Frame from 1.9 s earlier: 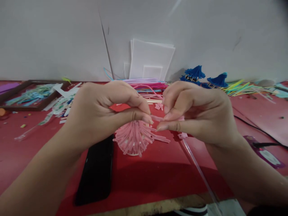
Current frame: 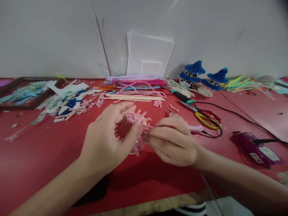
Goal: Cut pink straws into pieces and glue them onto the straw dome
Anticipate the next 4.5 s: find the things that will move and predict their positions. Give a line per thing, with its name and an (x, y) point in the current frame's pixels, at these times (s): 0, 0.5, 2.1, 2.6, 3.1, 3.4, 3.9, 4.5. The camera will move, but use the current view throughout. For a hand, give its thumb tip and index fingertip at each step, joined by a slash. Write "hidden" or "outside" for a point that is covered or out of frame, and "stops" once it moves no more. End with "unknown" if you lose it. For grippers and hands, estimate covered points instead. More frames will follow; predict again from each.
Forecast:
pink hot glue gun: (181, 123) (181, 123) (178, 125) (184, 119) (193, 110) (193, 114) (191, 125) (187, 142)
left hand: (137, 124)/(134, 107) (139, 123)/(133, 107) (137, 128)/(129, 102) (135, 126)/(131, 105) (144, 121)/(140, 108) (143, 120)/(140, 107) (119, 114)/(128, 104) (112, 116)/(115, 110)
right hand: (150, 138)/(148, 142) (149, 138)/(147, 142) (189, 130)/(181, 123) unknown

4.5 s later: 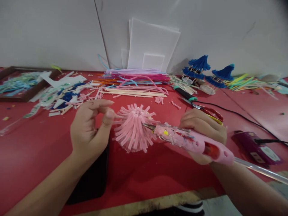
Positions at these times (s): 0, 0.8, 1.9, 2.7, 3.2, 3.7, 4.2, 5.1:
pink straw dome: (135, 128) (137, 129) (138, 127) (134, 124) (133, 129) (131, 131) (134, 135) (135, 131)
pink hot glue gun: (191, 141) (192, 140) (201, 145) (182, 127) (199, 130) stops
short pink straw piece: (162, 135) (162, 135) (162, 135) (162, 135) (165, 124) (167, 112) (170, 100) (170, 106)
left hand: (111, 111)/(114, 104) (129, 129)/(132, 111) (140, 160)/(128, 111) (133, 134)/(117, 107) (126, 128)/(123, 99) (124, 133)/(130, 107) (123, 134)/(115, 108) (112, 144)/(94, 118)
right hand: (187, 137)/(181, 133) (181, 137)/(180, 133) (200, 134)/(194, 137) (172, 126)/(165, 124) (156, 135)/(157, 135) (162, 122)/(159, 124) (166, 101)/(167, 104) (168, 108)/(168, 114)

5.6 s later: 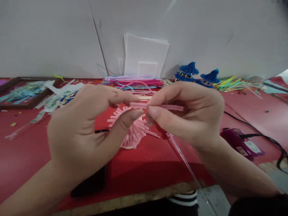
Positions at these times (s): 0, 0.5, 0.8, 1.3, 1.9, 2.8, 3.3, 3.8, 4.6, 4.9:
pink straw dome: (132, 130) (132, 130) (132, 130) (132, 130) (129, 124) (130, 124) (130, 124) (130, 124) (132, 127) (131, 127)
short pink straw piece: (156, 107) (161, 119) (142, 123) (135, 123) (137, 123) (138, 123) (139, 124) (139, 125) (137, 123) hidden
left hand: (134, 108)/(135, 102) (133, 109)/(134, 117) (126, 108)/(126, 114) (119, 112)/(123, 98) (133, 124)/(129, 105) (135, 124)/(128, 108) (136, 122)/(129, 107) (136, 121)/(129, 107) (135, 117)/(132, 107) (134, 118)/(128, 103)
right hand: (147, 109)/(149, 112) (143, 131)/(152, 129) (147, 130)/(145, 136) (146, 137)/(143, 137) (144, 134)/(145, 138) (144, 136)/(143, 141) (143, 139)/(142, 139) (145, 141)/(141, 140) (143, 143)/(139, 141) (157, 125)/(152, 118)

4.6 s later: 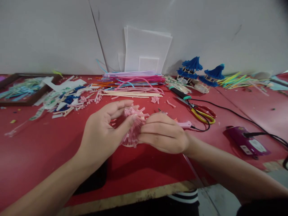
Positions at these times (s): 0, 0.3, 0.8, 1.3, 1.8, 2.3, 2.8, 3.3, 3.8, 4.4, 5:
pink hot glue gun: (183, 124) (183, 124) (169, 125) (170, 127) (175, 131) (175, 127) (181, 131) (179, 129) (181, 137) (173, 127) (193, 129)
left hand: (136, 115)/(132, 104) (134, 116)/(128, 99) (128, 106)/(129, 94) (128, 110)/(132, 102) (127, 111)/(127, 101) (128, 110)/(128, 104) (121, 110)/(121, 100) (121, 110)/(121, 101) (126, 118)/(122, 99) (135, 140)/(131, 108) (108, 143)/(103, 84)
right hand: (144, 142)/(139, 139) (159, 123)/(154, 116) (183, 128)/(172, 121) unknown

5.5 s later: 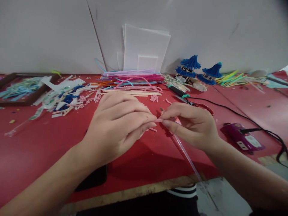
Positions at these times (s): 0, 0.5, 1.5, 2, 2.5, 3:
short pink straw piece: (160, 121) (148, 124) (141, 119) stops
left hand: (151, 124)/(160, 125) (141, 121)/(146, 127) (129, 119)/(125, 91) (135, 115)/(129, 94) (139, 118)/(130, 96) (141, 119)/(130, 94)
right hand: (163, 122)/(160, 123) (152, 130)/(149, 130) (154, 132)/(153, 136) (150, 128)/(149, 134) (148, 125)/(149, 133) (146, 126)/(145, 130)

